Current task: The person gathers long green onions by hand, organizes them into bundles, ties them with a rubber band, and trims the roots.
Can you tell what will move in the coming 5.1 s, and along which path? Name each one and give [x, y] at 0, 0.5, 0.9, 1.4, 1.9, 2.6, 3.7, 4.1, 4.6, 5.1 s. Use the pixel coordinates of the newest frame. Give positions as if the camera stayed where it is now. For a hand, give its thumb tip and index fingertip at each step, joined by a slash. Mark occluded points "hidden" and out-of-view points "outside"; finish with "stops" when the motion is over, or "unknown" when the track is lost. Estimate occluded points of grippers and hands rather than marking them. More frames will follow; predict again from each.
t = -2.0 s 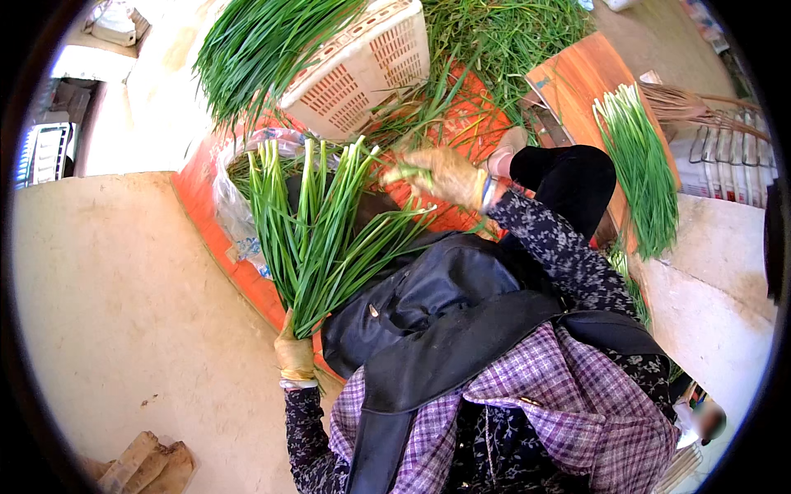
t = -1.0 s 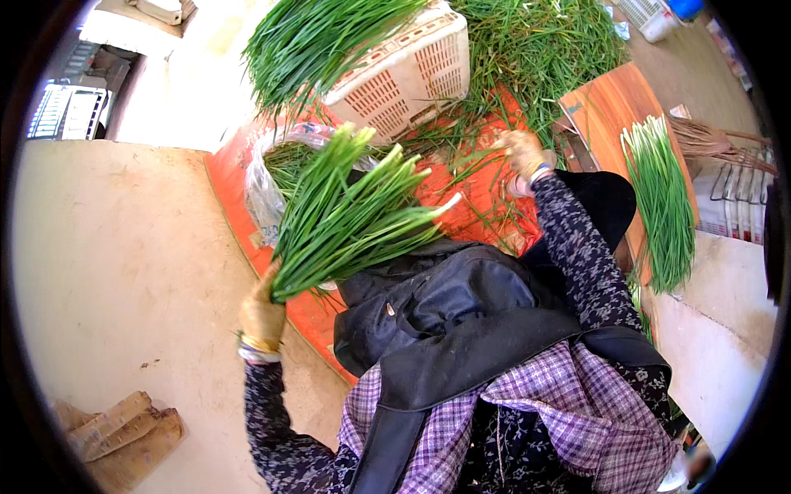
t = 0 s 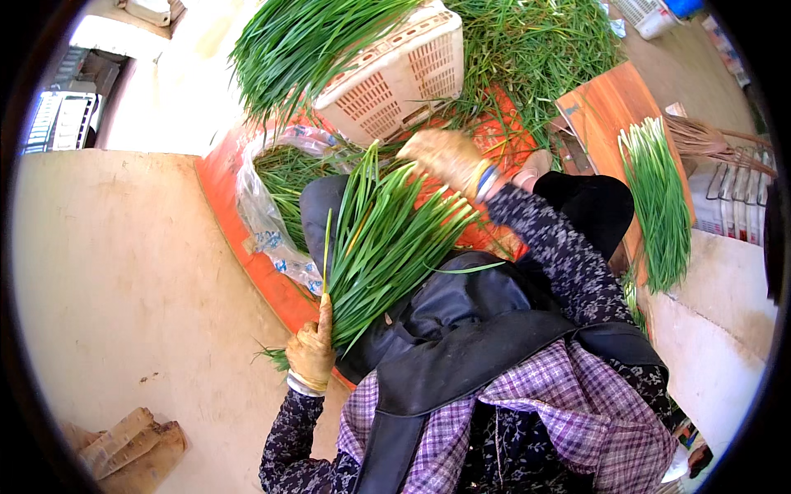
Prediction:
bunch of green onions: [381, 249] [377, 264] [375, 265] [385, 246] [375, 236] [387, 136] [329, 19] hidden hidden hidden
left hand: [319, 336]/[325, 295] [322, 335]/[333, 297] [323, 333]/[333, 294] [320, 324]/[334, 289] [289, 281]/[314, 239] [253, 240]/[277, 164] [256, 51]/[272, 14] [260, 123]/[249, 107] [237, 241]/[237, 239] [280, 210]/[281, 217]
right hand: [421, 159]/[410, 151] [372, 231]/[371, 225] [368, 230]/[361, 227] [404, 129]/[380, 120] [471, 127]/[466, 121] [401, 156]/[388, 168] [446, 52]/[438, 61] [408, 166]/[410, 177] [417, 190]/[417, 200] [401, 204]/[390, 202]

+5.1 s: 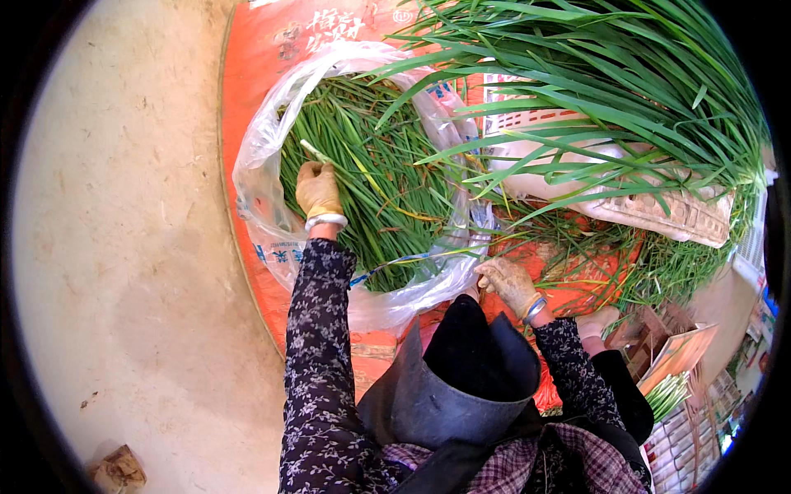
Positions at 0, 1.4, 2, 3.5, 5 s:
few thick green onion stalks: [340, 185] [464, 256] [618, 364] [617, 471] [673, 437]
left hand: [326, 163]/[320, 169] [477, 279]/[485, 267] [660, 447]/[677, 418] outside/[682, 479] [701, 381]/[698, 370]
right hand: [489, 284]/[479, 272] [564, 295]/[564, 284] [689, 380]/[700, 352] outside/[641, 479] [674, 445]/[684, 441]

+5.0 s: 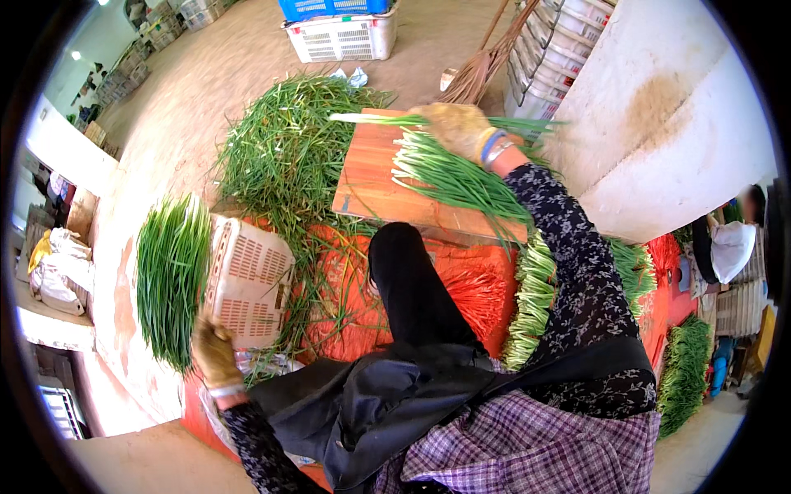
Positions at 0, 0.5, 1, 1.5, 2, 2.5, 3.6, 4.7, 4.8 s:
few thick green onion stalks: [439, 122] [465, 150] hidden hidden hidden hidden hidden hidden hidden
clear plastic bag of green onions: [253, 377] [253, 377] [253, 377] [255, 417] [264, 414] [299, 423] [245, 409] [301, 431] [299, 436]
left hand: [199, 322]/[207, 313] [280, 358]/[293, 353] [219, 424]/[225, 414] [281, 439]/[283, 436] [294, 443]/[299, 449] [315, 461]/[315, 457] [178, 310]/[154, 289] [296, 446]/[301, 444] [272, 454]/[277, 453]
right hand: [418, 132]/[410, 116] [447, 152]/[447, 135] [429, 144]/[426, 128] [301, 341]/[299, 336] [277, 379]/[271, 361] [334, 410]/[336, 405] [185, 264]/[166, 262] [282, 409]/[290, 411] [270, 406]/[276, 405]

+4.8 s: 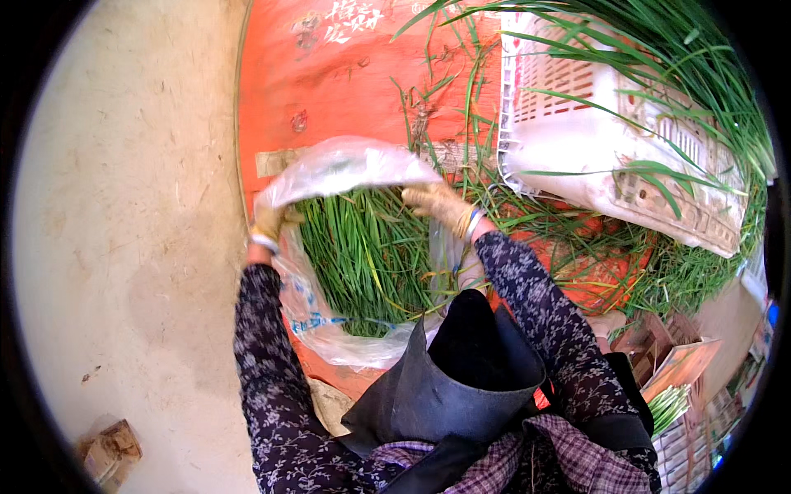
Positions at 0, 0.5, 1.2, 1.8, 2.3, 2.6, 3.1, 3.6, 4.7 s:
clear plastic bag of green onions: [361, 253] [376, 225] [378, 222] [369, 223] stops
bunch of green onions: hidden hidden hidden [414, 247] [439, 241] [442, 245] [476, 267] [628, 359] [692, 416]
left hand: [293, 188]/[298, 185] [317, 180]/[315, 173] [333, 174]/[317, 162] [397, 214]/[365, 189] [423, 240]/[400, 212] [421, 233]/[417, 214] [401, 218]/[409, 211] [620, 418]/[602, 407] [609, 449]/[615, 439]
right hand: [403, 196]/[399, 186] [460, 167]/[462, 158] [453, 190]/[450, 170] [392, 200]/[403, 170] [434, 209]/[433, 192] [430, 215]/[430, 185] [545, 235]/[538, 217] [692, 397]/[704, 369] [712, 403]/[730, 384]

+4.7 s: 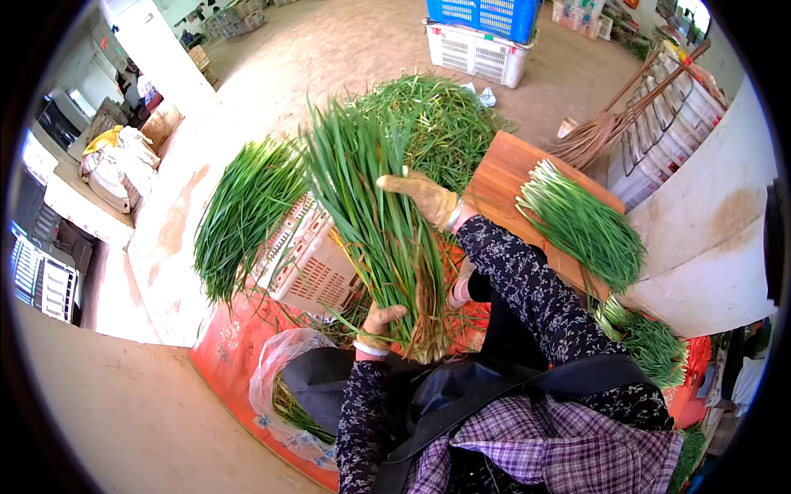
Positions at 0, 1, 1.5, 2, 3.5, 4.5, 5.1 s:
bunch of green onions: [381, 228] [388, 265] [382, 290] [390, 333] [380, 405] [383, 399] [334, 389]
left hand: [396, 308]/[394, 303] [387, 298]/[380, 284] [366, 330]/[397, 331] [371, 330]/[391, 327] [387, 475]/[389, 459] [384, 475]/[385, 462] [333, 468]/[330, 458]
right hand: [384, 202]/[369, 190] [375, 275]/[373, 274] [367, 306]/[370, 294] [409, 393]/[381, 385] [389, 371]/[391, 354] [403, 330]/[405, 324] [386, 320]/[383, 325]

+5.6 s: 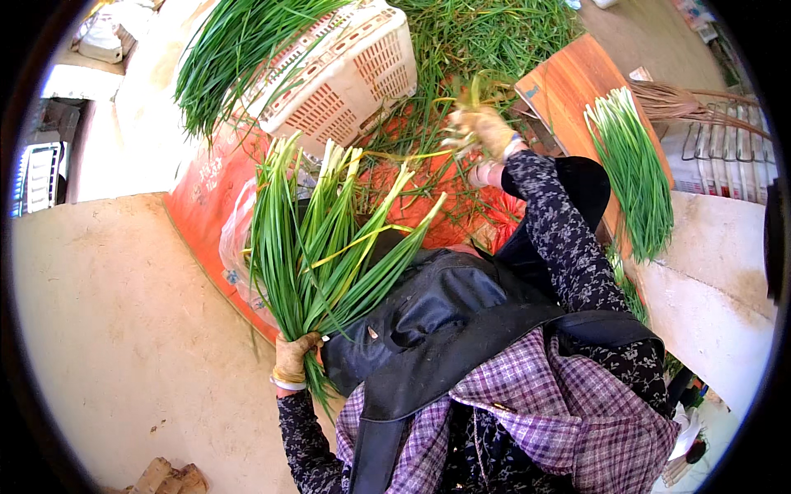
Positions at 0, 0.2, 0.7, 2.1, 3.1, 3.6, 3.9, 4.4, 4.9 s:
bunch of green onions: [324, 247] [324, 241] [326, 244] [335, 247] [353, 258] [379, 253] [378, 260] [376, 263] [363, 258]
left hand: [314, 333]/[315, 328] [312, 332]/[313, 327] [312, 333]/[311, 324] [324, 339]/[321, 327] [338, 347]/[323, 320] [342, 350]/[333, 310] [338, 348]/[329, 309] [333, 352]/[328, 322] [337, 348]/[329, 322]
right hand: [456, 118]/[454, 122] [381, 171]/[385, 174] [456, 132]/[446, 134] [416, 121]/[414, 124] [353, 186]/[376, 173] [480, 108]/[481, 109] [372, 197]/[394, 185] [427, 198]/[425, 187] [443, 152]/[414, 162]

